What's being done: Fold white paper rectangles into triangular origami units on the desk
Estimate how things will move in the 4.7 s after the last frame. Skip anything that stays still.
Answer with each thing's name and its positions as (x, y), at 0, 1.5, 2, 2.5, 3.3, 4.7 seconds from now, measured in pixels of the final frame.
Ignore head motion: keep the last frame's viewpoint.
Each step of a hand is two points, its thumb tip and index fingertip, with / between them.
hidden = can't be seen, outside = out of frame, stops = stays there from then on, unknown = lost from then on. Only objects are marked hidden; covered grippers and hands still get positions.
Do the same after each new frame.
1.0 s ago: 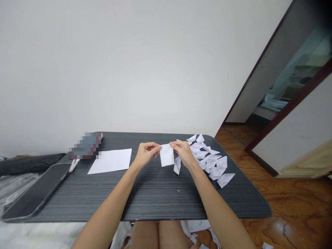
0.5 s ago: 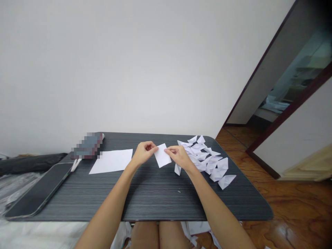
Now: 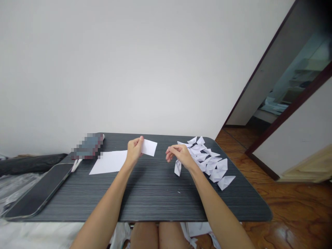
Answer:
white paper origami piece: (149, 147) (166, 145) (167, 150) (168, 151) (168, 154) (167, 151)
left hand: (145, 137)/(144, 147) (160, 147)/(162, 146) (162, 149)/(163, 148) (163, 149)/(164, 149) (165, 151)/(166, 150) (161, 151)/(163, 154)
right hand: (167, 148)/(166, 154) (167, 153)/(168, 140) (170, 147)/(171, 148) (170, 148)/(175, 148) (168, 150)/(174, 150) (171, 148)/(166, 151)

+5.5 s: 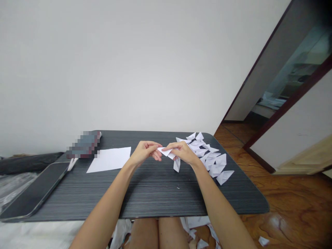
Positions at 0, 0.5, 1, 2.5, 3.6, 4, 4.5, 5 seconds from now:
white paper origami piece: (166, 152) (168, 154) (167, 156) (157, 156) (162, 162) (158, 160) (158, 162) (156, 163)
left hand: (161, 146)/(163, 148) (164, 149)/(166, 151) (164, 151)/(163, 158) (161, 147)/(160, 146) (160, 166)/(160, 163) (155, 168)/(159, 165) (157, 167)/(159, 167) (150, 162)/(149, 166)
right hand: (168, 150)/(161, 151) (169, 150)/(163, 151) (165, 150)/(163, 153) (160, 151)/(160, 152) (161, 167)/(157, 161) (161, 165)/(158, 165) (162, 165)/(159, 166) (164, 162)/(163, 165)

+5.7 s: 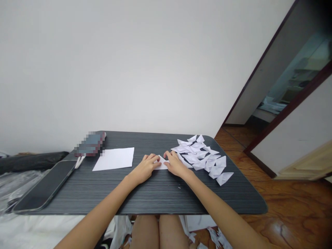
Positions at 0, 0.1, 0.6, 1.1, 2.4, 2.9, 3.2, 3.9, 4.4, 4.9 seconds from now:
white paper origami piece: (161, 163) (162, 163) (162, 164) (159, 162) (159, 161) (160, 160) (160, 160) (159, 157) (163, 147) (162, 148)
left hand: (154, 166)/(162, 167) (155, 168)/(163, 168) (159, 164)/(156, 162) (158, 165)/(156, 156) (152, 163)/(153, 162) (158, 169)/(161, 169) (156, 170)/(159, 167) (155, 162)/(154, 157) (154, 147)/(157, 146) (155, 147)/(157, 148)
right hand: (166, 163)/(164, 159) (167, 163)/(164, 160) (174, 166)/(167, 161) (164, 165)/(164, 159) (166, 161)/(161, 158) (167, 171)/(160, 165) (170, 173)/(163, 163) (160, 161)/(161, 154) (168, 150)/(166, 149) (167, 150)/(165, 149)

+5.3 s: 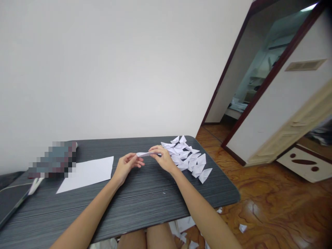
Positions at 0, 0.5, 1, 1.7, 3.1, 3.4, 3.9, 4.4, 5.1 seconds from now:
white paper origami piece: (145, 154) (143, 157) (146, 157) (145, 162) (147, 155) (146, 156) (147, 157) (146, 153) (142, 151)
left hand: (139, 156)/(140, 156) (138, 159)/(139, 158) (139, 160)/(138, 159) (138, 160)/(139, 160) (135, 157)/(136, 153) (137, 157)/(140, 154) (137, 157)/(139, 156) (136, 157)/(138, 153) (132, 153)/(134, 151)
right hand: (151, 155)/(147, 154) (150, 156)/(145, 157) (156, 151)/(153, 147) (154, 156)/(152, 155) (158, 152)/(155, 150) (157, 152)/(153, 151) (157, 152)/(155, 152) (157, 152)/(154, 150) (152, 149)/(151, 150)

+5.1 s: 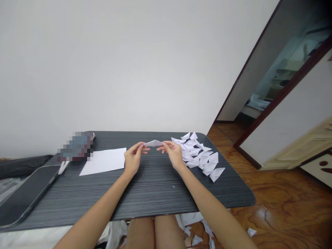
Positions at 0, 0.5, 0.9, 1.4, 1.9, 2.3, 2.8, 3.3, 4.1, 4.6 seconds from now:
white paper origami piece: (154, 144) (154, 141) (154, 142) (155, 145) (156, 147) (154, 150) (152, 148) (155, 148) (154, 152) (158, 154)
left hand: (144, 145)/(146, 144) (146, 146)/(145, 144) (143, 145)/(144, 145) (149, 149)/(149, 149) (149, 151)/(149, 153) (154, 157)/(152, 141) (154, 152)/(154, 142) (155, 153)/(152, 142) (150, 149)/(152, 147) (157, 156)/(156, 147)
right hand: (164, 143)/(163, 143) (164, 143)/(166, 144) (163, 145)/(165, 148) (163, 146)/(162, 145) (164, 147)/(162, 147) (162, 149)/(160, 149) (156, 151)/(153, 148) (157, 149)/(154, 148) (162, 153)/(152, 148) (159, 153)/(154, 151)

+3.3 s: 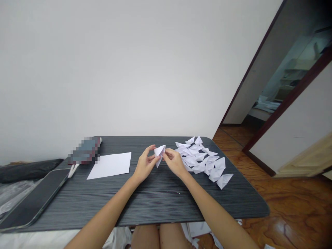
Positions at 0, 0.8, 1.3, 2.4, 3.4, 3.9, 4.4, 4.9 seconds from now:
white paper origami piece: (160, 153) (158, 157) (162, 159) (161, 161) (159, 162) (157, 162) (158, 160) (159, 166)
left hand: (159, 157)/(156, 146) (154, 154)/(156, 152) (162, 160)/(160, 152) (157, 157)/(157, 157) (156, 155)/(158, 157) (154, 153)/(155, 159) (155, 156)/(157, 159) (157, 171)/(159, 170)
right hand: (161, 154)/(158, 152) (166, 158)/(156, 153) (163, 158)/(159, 156) (161, 160)/(158, 160) (160, 160)/(159, 158) (159, 160)/(160, 158) (161, 158)/(159, 159) (163, 171)/(158, 168)

